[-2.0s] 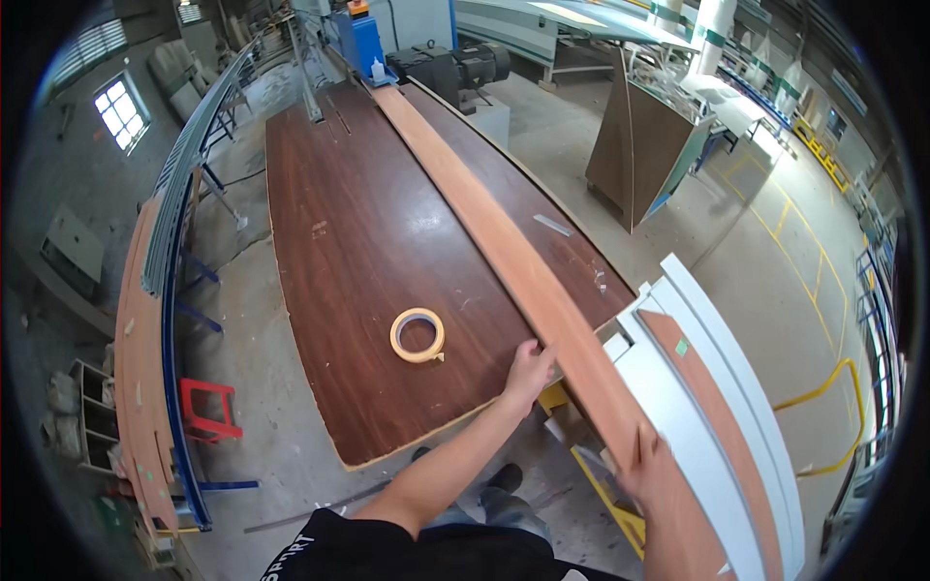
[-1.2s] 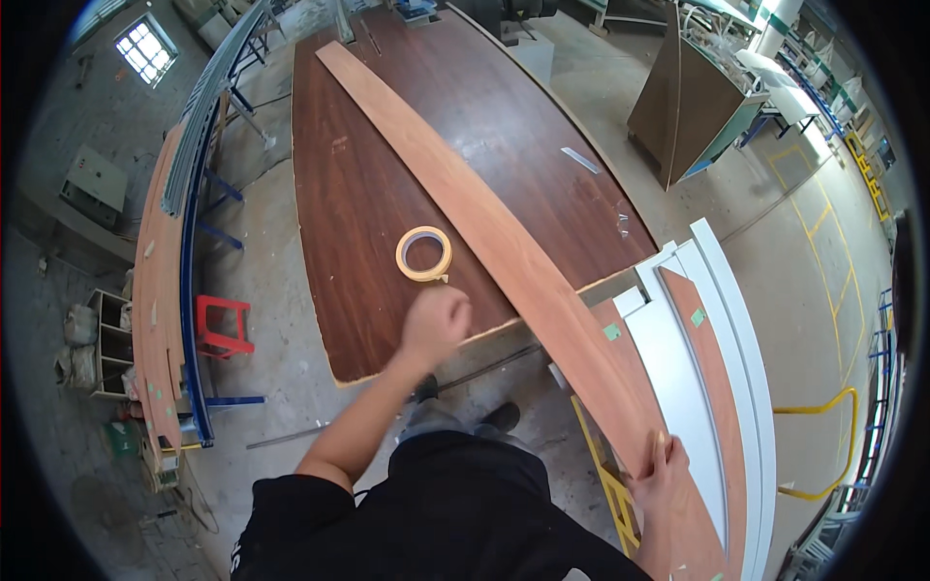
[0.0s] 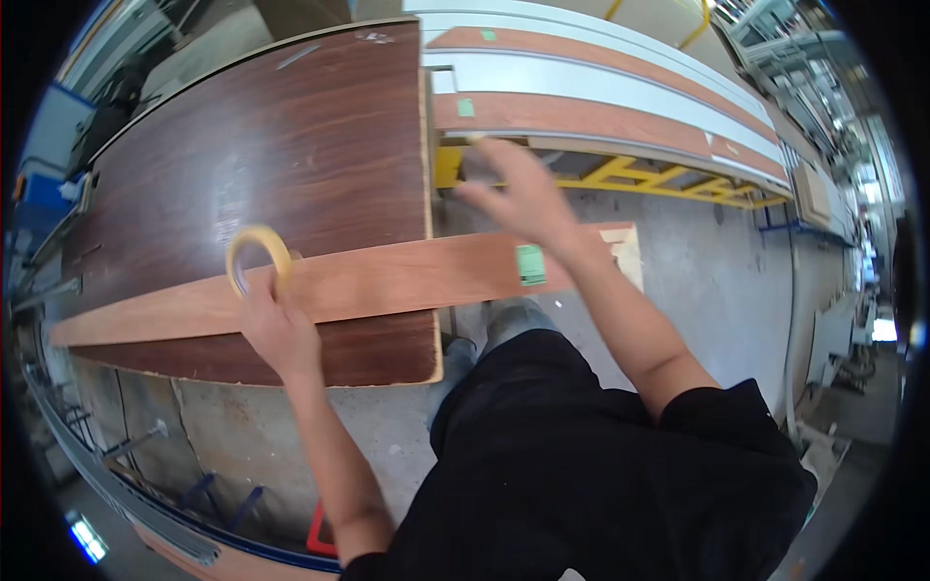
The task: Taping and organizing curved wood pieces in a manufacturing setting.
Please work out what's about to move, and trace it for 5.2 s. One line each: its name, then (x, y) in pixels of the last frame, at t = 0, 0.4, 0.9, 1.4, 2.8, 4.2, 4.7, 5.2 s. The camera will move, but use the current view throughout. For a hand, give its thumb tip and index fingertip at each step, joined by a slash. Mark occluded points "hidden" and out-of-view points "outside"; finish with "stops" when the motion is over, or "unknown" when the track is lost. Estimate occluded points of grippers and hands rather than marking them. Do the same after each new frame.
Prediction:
long reddish wood plank with green label: (349, 283) (349, 283) (358, 310) (346, 312) (345, 315) (345, 318) (344, 317) (331, 319)
roll of yellow masking tape: (259, 263) (310, 166) (325, 160) stops
left hand: (282, 283)/(268, 269) (335, 192)/(313, 169) (602, 275)/(605, 262) (585, 249)/(582, 235) (584, 246)/(584, 246) (586, 254)/(580, 249) (583, 255)/(579, 251) (575, 255)/(570, 251)
right hand: (462, 192)/(477, 137) (631, 246)/(632, 230) (612, 258)/(600, 228) (612, 259)/(595, 229) (609, 252)/(579, 240) (611, 252)/(573, 242) stops

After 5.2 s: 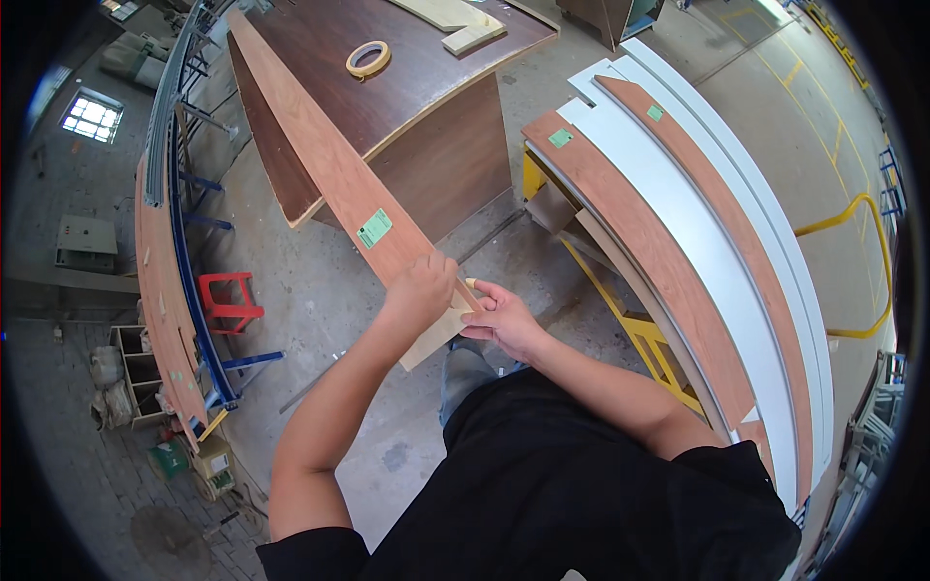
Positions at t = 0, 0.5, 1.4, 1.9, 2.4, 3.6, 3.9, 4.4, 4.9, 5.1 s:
long reddish wood plank with green label: (334, 167) (334, 173) (335, 184) (334, 188) (345, 186) (340, 180) (347, 180) (342, 189) stops
short mitred wood piece: (434, 337) (432, 335) (413, 341) (452, 324) (440, 329) (430, 325) (428, 324) (435, 383) (456, 388) (477, 395)
left hand: (444, 286)/(441, 275) (437, 286)/(437, 276) (461, 337)/(458, 333) (443, 338)/(434, 282) (442, 345)/(399, 298) (442, 310)/(436, 302) (428, 329)/(418, 324) (413, 397)/(411, 383) (431, 399)/(436, 381) (445, 405)/(452, 385)
right hand: (465, 316)/(471, 284) (465, 315)/(468, 282) (473, 305)/(471, 259) (488, 341)/(470, 336) (478, 298)/(475, 270) (445, 277)/(447, 252) (446, 278)/(444, 271) (506, 328)/(502, 310) (482, 387)/(472, 361) (497, 392)/(481, 365)

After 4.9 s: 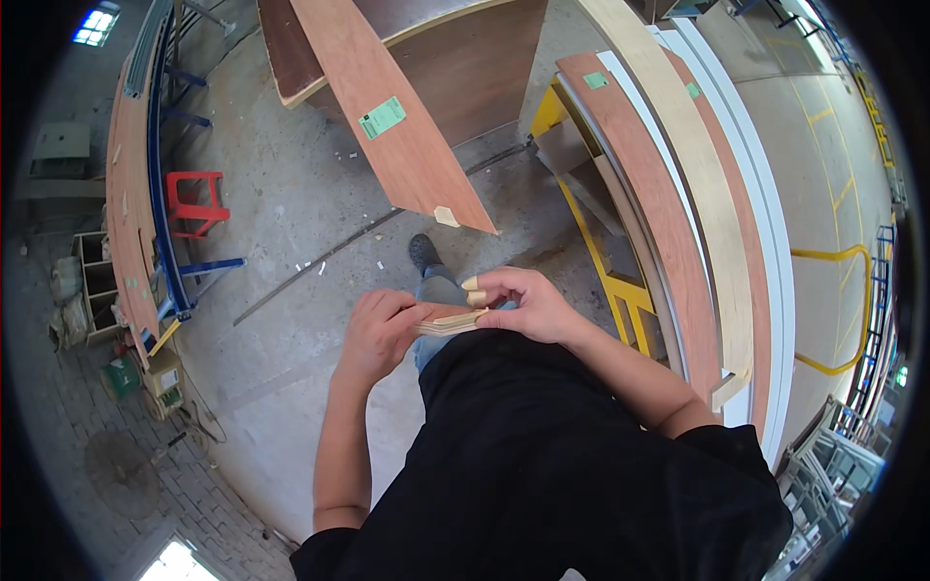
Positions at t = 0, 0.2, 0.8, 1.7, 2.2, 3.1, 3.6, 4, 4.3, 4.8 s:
long reddish wood plank with green label: (353, 65) (353, 65) (353, 65) (353, 65) (353, 65) (358, 43) (334, 60) (363, 61) (367, 62) (340, 56)
short mitred wood piece: (448, 320) (472, 331) (476, 365) (426, 308) (430, 310) (396, 119) (346, 141) (398, 150) (404, 153) (391, 158)
scrap of used masking tape: (446, 216) (446, 216) (446, 216) (420, 211) (428, 197) (467, 198) (410, 169) (451, 206) (440, 177) (524, 137)
left hand: (415, 328)/(426, 308) (433, 338)/(446, 315) (437, 364)/(450, 344) (419, 328)/(412, 307) (422, 329)/(415, 309) (434, 155)/(356, 119) (382, 176)/(331, 131) (429, 185)/(362, 136) (436, 190)/(366, 139) (409, 176)/(351, 144)
right hand: (479, 322)/(471, 291) (496, 330)/(481, 297) (493, 274)/(481, 242) (455, 231)/(424, 216) (456, 213)/(429, 193) (457, 210)/(464, 184) (423, 194)/(417, 169) (450, 227)/(448, 222) (453, 173)/(450, 175) (526, 149)/(532, 122)

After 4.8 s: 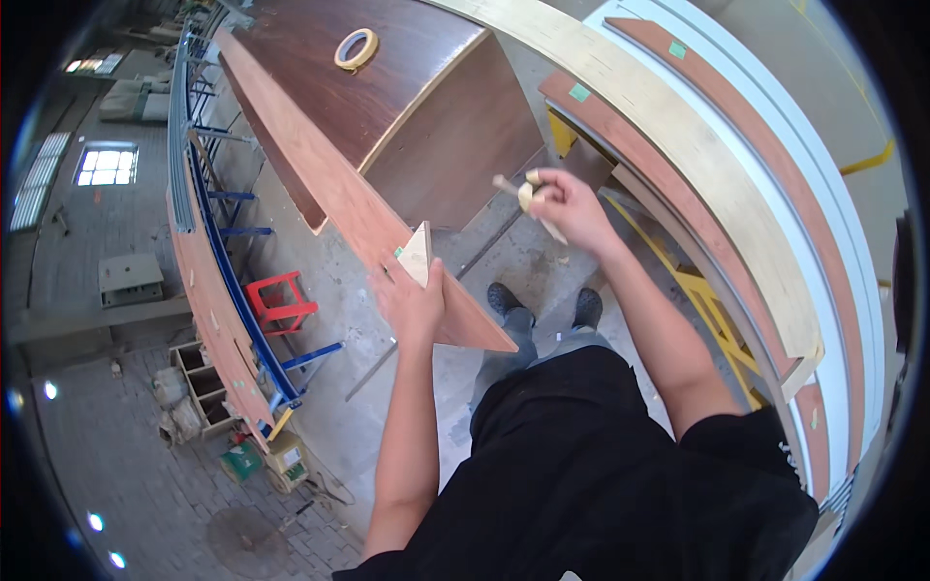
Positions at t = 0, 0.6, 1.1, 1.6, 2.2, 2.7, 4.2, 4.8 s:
long reddish wood plank with green label: (337, 192) (313, 223) (296, 234) (299, 169) (259, 119) (284, 85) stops
short mitred wood piece: (417, 256) (422, 276) (422, 276) (422, 276) (422, 276) (341, 100) (350, 144) (347, 143)
scrap of used masking tape: (523, 196) (466, 347) (408, 393) hidden hidden hidden (282, 125) (301, 157)
left hand: (438, 266)/(381, 254) (474, 340)/(482, 320) (402, 373)/(414, 385) (415, 286)/(424, 280) (319, 183)/(314, 163) (327, 136)/(327, 118) (301, 143)/(295, 120) (313, 171)/(311, 157)
right hand: (527, 209)/(526, 178) (482, 350)/(469, 332) (456, 367)/(449, 320) (491, 287)/(497, 250) (391, 150)/(397, 127) (340, 120)/(354, 83) (349, 161)/(343, 125) (349, 162)/(356, 123)

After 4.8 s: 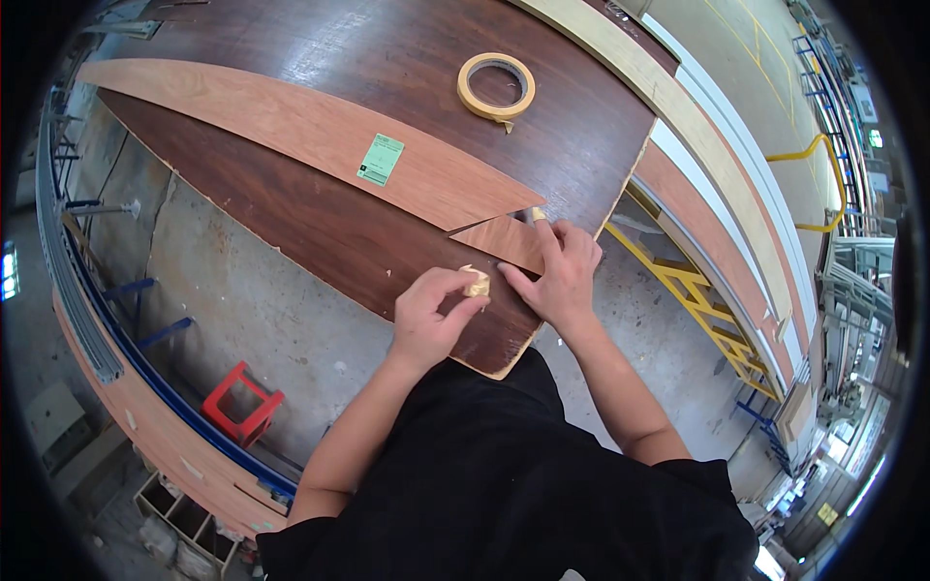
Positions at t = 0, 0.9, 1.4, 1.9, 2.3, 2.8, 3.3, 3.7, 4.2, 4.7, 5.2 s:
roll of yellow masking tape: (496, 86) (496, 86) (496, 86) (496, 86) (496, 86) (496, 86) (496, 86) (496, 86) (496, 86) (508, 150) (591, 287)
short mitred wood piece: (503, 241) (515, 243) (512, 243) (509, 243) (507, 243) (508, 241) (506, 240) (507, 238) (536, 252) stops
left hand: (473, 295)/(467, 274) (446, 238)/(440, 206) (446, 238)/(439, 206) (443, 238)/(442, 209) (442, 238)/(442, 211) (441, 235)/(442, 213) (457, 246)/(442, 215) (454, 229)/(444, 214) (445, 220)/(435, 210) (448, 232)/(457, 223) (530, 323)/(532, 310)
right hand: (514, 269)/(541, 219) (592, 249)/(612, 217) (521, 272)/(530, 226) (525, 275)/(525, 230) (527, 276)/(527, 232) (528, 276)/(529, 226) (527, 276)/(529, 227) (526, 275)/(528, 223) (545, 183)/(539, 149) (525, 196)/(522, 169) (560, 329)/(572, 322)

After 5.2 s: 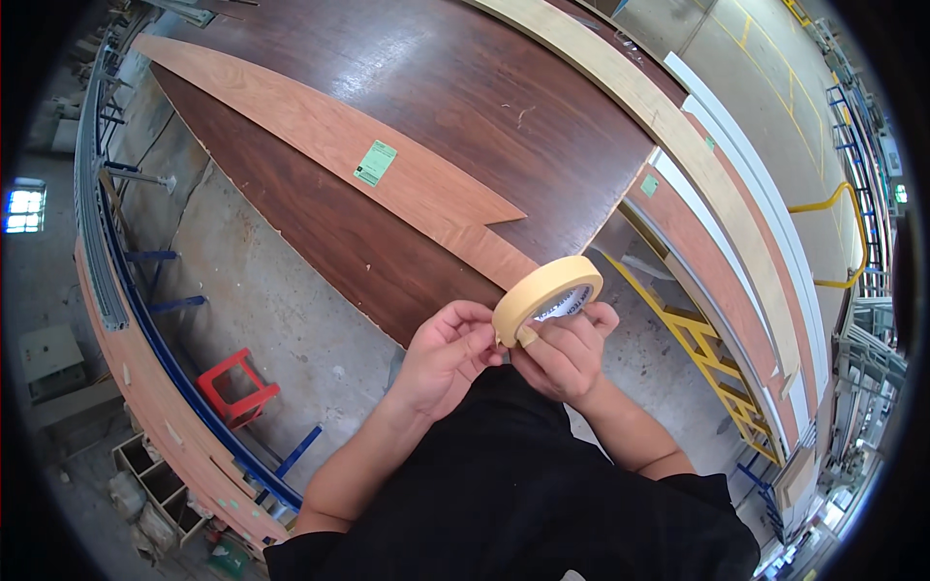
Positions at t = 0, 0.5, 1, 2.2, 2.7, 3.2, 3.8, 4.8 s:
roll of yellow masking tape: (548, 298) (549, 347) (537, 283) hidden (577, 197) (576, 206) hidden (545, 221)
left hand: (481, 326)/(487, 315) (478, 373)/(486, 353) (442, 273)/(437, 251) (434, 222)/(416, 205) (479, 257)/(470, 219) (445, 251)/(442, 223) (475, 259)/(475, 226) (436, 246)/(493, 188)
right hand: (518, 341)/(524, 331) (565, 364)/(577, 303) (535, 288)/(522, 260) (506, 212)/(505, 199) (495, 214)/(498, 204) (498, 214)/(499, 204) (496, 218)/(508, 208) (539, 243)/(534, 201)

